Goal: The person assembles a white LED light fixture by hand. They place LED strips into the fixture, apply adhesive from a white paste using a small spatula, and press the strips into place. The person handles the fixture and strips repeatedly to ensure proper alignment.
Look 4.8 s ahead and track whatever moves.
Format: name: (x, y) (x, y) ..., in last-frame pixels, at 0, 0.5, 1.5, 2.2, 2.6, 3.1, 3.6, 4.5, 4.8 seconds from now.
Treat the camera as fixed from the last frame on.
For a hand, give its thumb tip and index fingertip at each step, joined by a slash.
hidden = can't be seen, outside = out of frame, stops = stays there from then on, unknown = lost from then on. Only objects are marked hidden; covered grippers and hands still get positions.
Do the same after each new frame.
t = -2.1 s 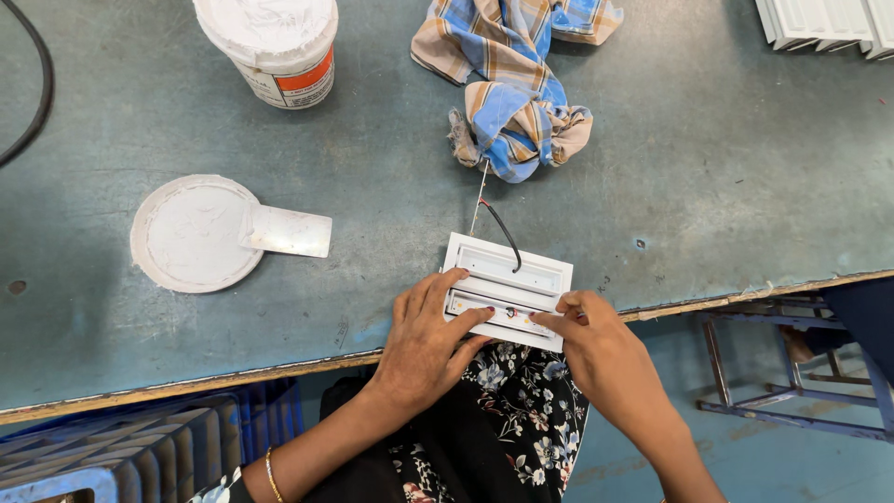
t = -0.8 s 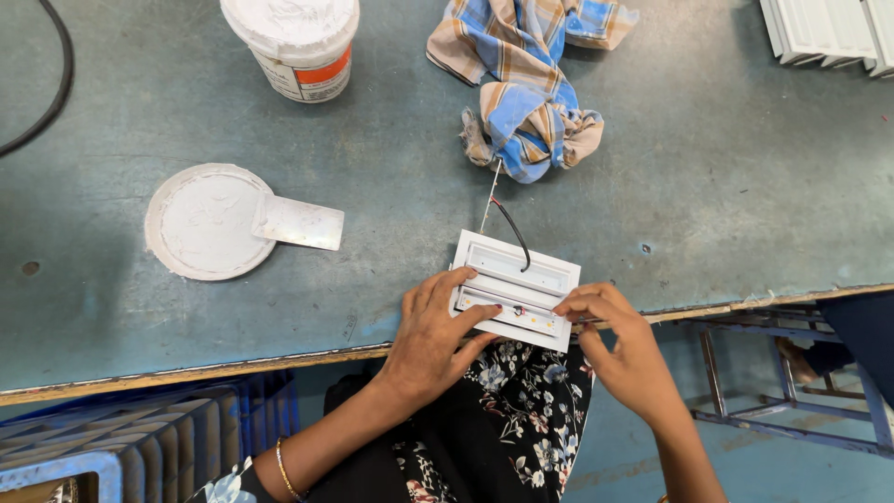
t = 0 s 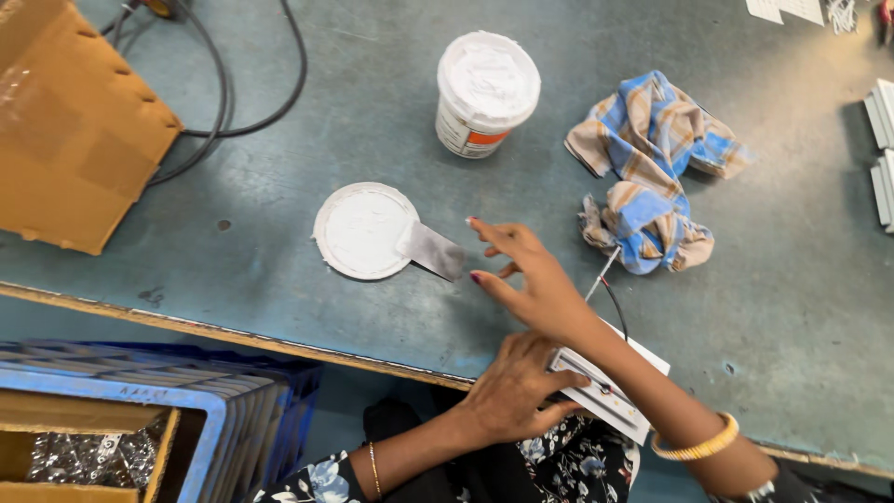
white LED fixture housing: (609, 380) (601, 370) (607, 364) (591, 369) (588, 369) (595, 369) stops
left hand: (577, 415)/(584, 381) (576, 413)/(584, 380) (579, 414)/(585, 373) (559, 404)/(564, 379) (553, 405)/(562, 379) (560, 409)/(574, 381) stops
right hand: (478, 282)/(471, 221) (420, 269)/(424, 215) (419, 269)/(419, 229) (640, 202)/(632, 180) (644, 203)/(640, 197) (654, 325)/(679, 297) (606, 406)/(625, 339) (599, 405)/(620, 329) (598, 401)/(611, 323)

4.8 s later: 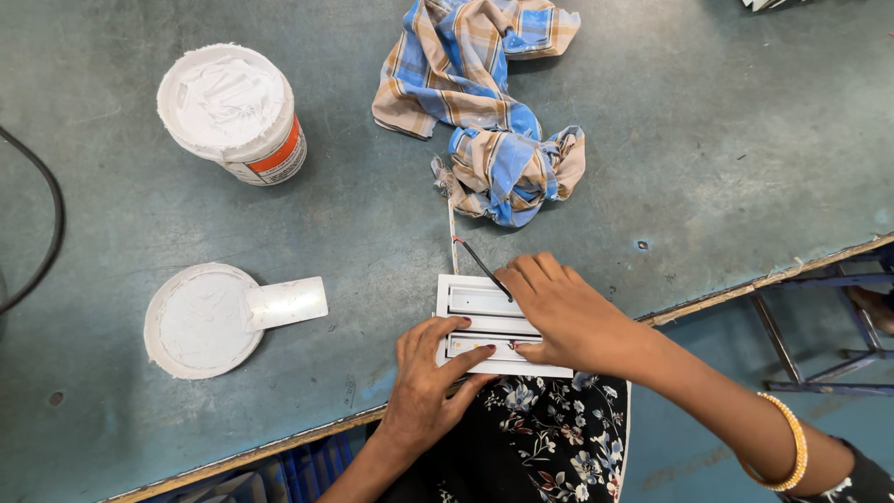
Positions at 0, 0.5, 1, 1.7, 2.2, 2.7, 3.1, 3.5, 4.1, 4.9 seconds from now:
white LED fixture housing: (504, 326) (504, 326) (505, 325) (516, 339) (534, 325) (548, 322) (534, 341) (527, 348) (528, 355) (538, 359)
white LED strip with wire: (506, 349) (505, 348) (506, 346) (519, 360) (544, 348) (547, 369) (550, 384) (547, 381) stops
white LED strip with wire: (453, 236) (453, 236) (450, 237) (459, 249) (468, 261) (473, 261) (476, 259) (469, 264) (470, 269) (485, 272)
left hand: (491, 384)/(490, 351) (490, 384)/(489, 348) (485, 382)/(490, 348) (494, 383)/(502, 362) (524, 374)/(521, 347) (531, 360)/(523, 332) (520, 409)/(533, 389) (517, 411)/(533, 384) (513, 414)/(530, 387) (508, 412)/(514, 376)
right hand: (518, 355)/(496, 274) (520, 353)/(495, 274) (517, 353)/(498, 277) (617, 325)/(610, 303) (549, 355)/(529, 330) (519, 332)/(501, 346) (524, 355)/(518, 341) (527, 382)/(524, 361) (550, 384)/(547, 360) (556, 387)/(570, 283)

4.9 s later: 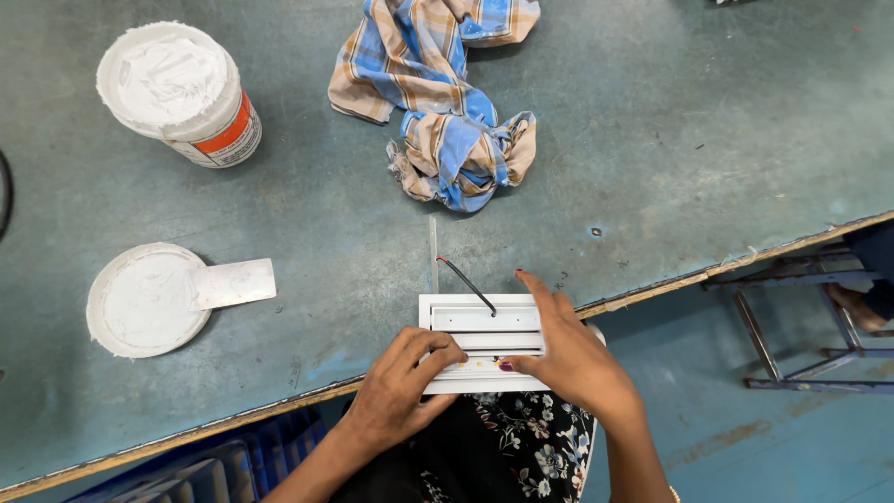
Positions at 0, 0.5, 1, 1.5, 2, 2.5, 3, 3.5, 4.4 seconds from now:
white LED fixture housing: (485, 342) (484, 330) stops
white LED strip with wire: (489, 363) (484, 353) (479, 353) (478, 353) (476, 353) (476, 349) (468, 347) stops
white LED strip with wire: (434, 256) (447, 240) (451, 235) stops
left hand: (454, 394)/(459, 358) (443, 381)/(449, 348) (436, 377)/(430, 340) (429, 377)/(428, 343) (429, 378)/(429, 340) (439, 380)/(419, 305) (436, 368)/(419, 299) (438, 369)/(422, 303) (437, 364)/(428, 302)
right hand: (502, 370)/(521, 268) (507, 353)/(533, 270) (502, 359)/(537, 275) (487, 359)/(532, 272) (481, 356)/(531, 274) (489, 354)/(531, 274) (433, 342)/(452, 240) (432, 345)/(429, 242) (490, 340)/(448, 327)

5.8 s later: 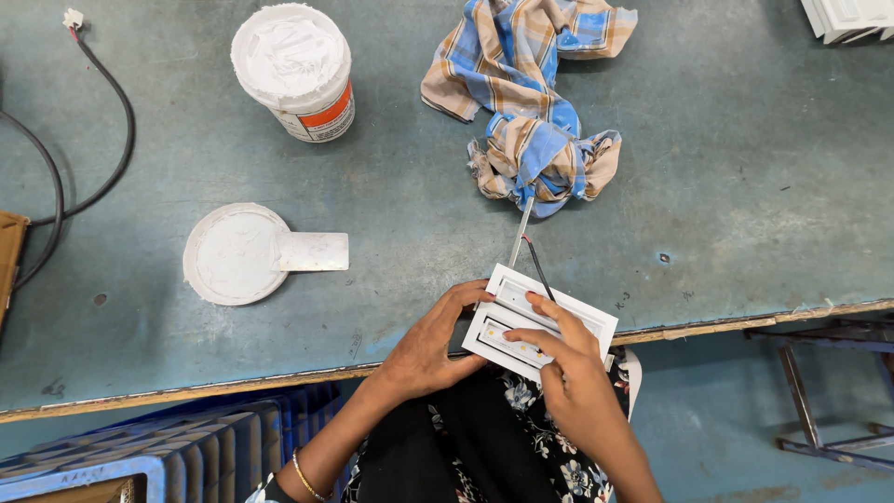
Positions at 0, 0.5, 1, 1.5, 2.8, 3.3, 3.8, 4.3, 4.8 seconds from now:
white LED fixture housing: (539, 328) (539, 334) (540, 346) (530, 319) (529, 304) (516, 308) (535, 334) (535, 332) (516, 316)
white LED strip with wire: (528, 349) (533, 354) (535, 356) hidden hidden hidden (530, 352) (530, 352) (507, 334)
white LED strip with wire: (522, 233) (520, 234) (524, 223) (523, 233) (529, 229) (520, 231) (520, 234) (523, 232) (517, 211)
left hand: (492, 359)/(490, 298) (493, 359)/(490, 297) (496, 355)/(496, 298) (502, 353)/(505, 303) (511, 355)/(508, 291) (502, 355)/(501, 289) (493, 355)/(492, 302) (488, 354)/(480, 287) (464, 328)/(437, 266)
right hand: (553, 370)/(510, 342) (575, 356)/(529, 326) (423, 266)/(359, 215) (304, 268)/(284, 222) (303, 271)/(295, 232) (328, 232)/(308, 233) (571, 155)/(558, 132) (603, 200)/(632, 183) (566, 310)/(556, 295)

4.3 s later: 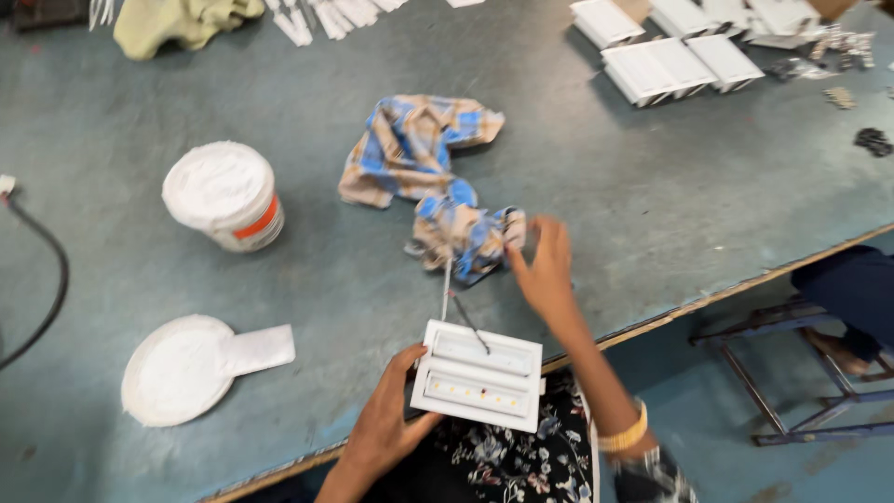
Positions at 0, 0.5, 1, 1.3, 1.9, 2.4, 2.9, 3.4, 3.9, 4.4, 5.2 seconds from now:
white LED fixture housing: (478, 376) (459, 366) (473, 361) (470, 365) (469, 363) (472, 372) (478, 374) (482, 375) (481, 369) (485, 370) (477, 377)
white LED strip with wire: (478, 395) (454, 384) (449, 357) (454, 350) (463, 342) (472, 350) (477, 351) (480, 351) (476, 346) (467, 359) (464, 355)
white LED strip with wire: (447, 289) (439, 273) (557, 296) (560, 367) (547, 376) (548, 392) (511, 406) (504, 409) (527, 401) (544, 378) (537, 397)
left hand: (441, 408)/(420, 347) (416, 390)/(382, 338) (440, 347)/(456, 343) (457, 336)/(460, 333) (471, 334)/(463, 339) (478, 344)/(475, 338) (482, 346)/(482, 339) (486, 342)/(479, 340) (483, 338)/(481, 332) (464, 343)/(470, 328) (466, 346)/(478, 333)
right hand: (507, 249)/(524, 231) (495, 347)/(486, 337) (533, 375)/(517, 356) (558, 377)/(560, 347) (545, 372)/(532, 365) (529, 400)/(528, 392) (491, 423)/(477, 402) (484, 412)/(483, 395) (515, 406)/(512, 390) (533, 364)/(531, 356) (538, 395)/(519, 380)

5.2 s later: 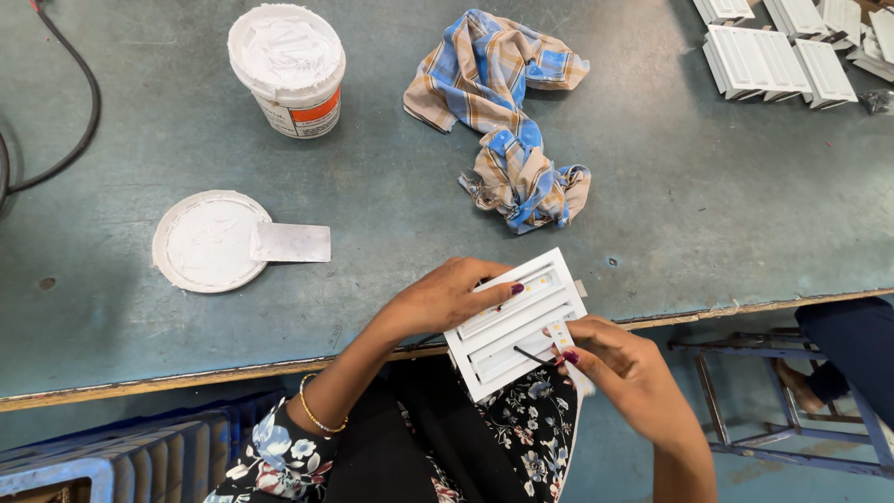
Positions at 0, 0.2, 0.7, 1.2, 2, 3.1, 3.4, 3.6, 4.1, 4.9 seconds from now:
white LED fixture housing: (515, 324) (517, 336) (522, 338) (526, 345) (503, 323) (504, 322) (503, 322) (498, 319) (500, 322) (498, 338)
white LED strip with wire: (507, 300) (510, 312) (516, 314) (523, 320) (504, 302) (498, 301) (504, 302) (496, 302) (495, 303) (497, 316)
white LED strip with wire: (570, 358) (548, 368) (568, 364) (544, 370) (519, 331) (521, 342) (521, 342) (510, 332) (498, 342) (498, 356)
left hand: (516, 291)/(523, 283) (523, 303)/(528, 294) (529, 303)/(532, 298) (540, 317)/(541, 307) (512, 297)/(515, 291) (473, 377)/(496, 279) (470, 377)/(494, 295) (471, 368)/(480, 319) (487, 360)/(485, 345) (476, 360)/(473, 349)
right hand: (573, 356)/(555, 337) (571, 369)/(540, 353) (557, 379)/(540, 356) (561, 383)/(539, 366) (516, 338)/(514, 327) (516, 350)/(513, 339) (520, 356)/(516, 342) (514, 349)/(508, 333) (521, 359)/(511, 341) (513, 353)/(510, 344)

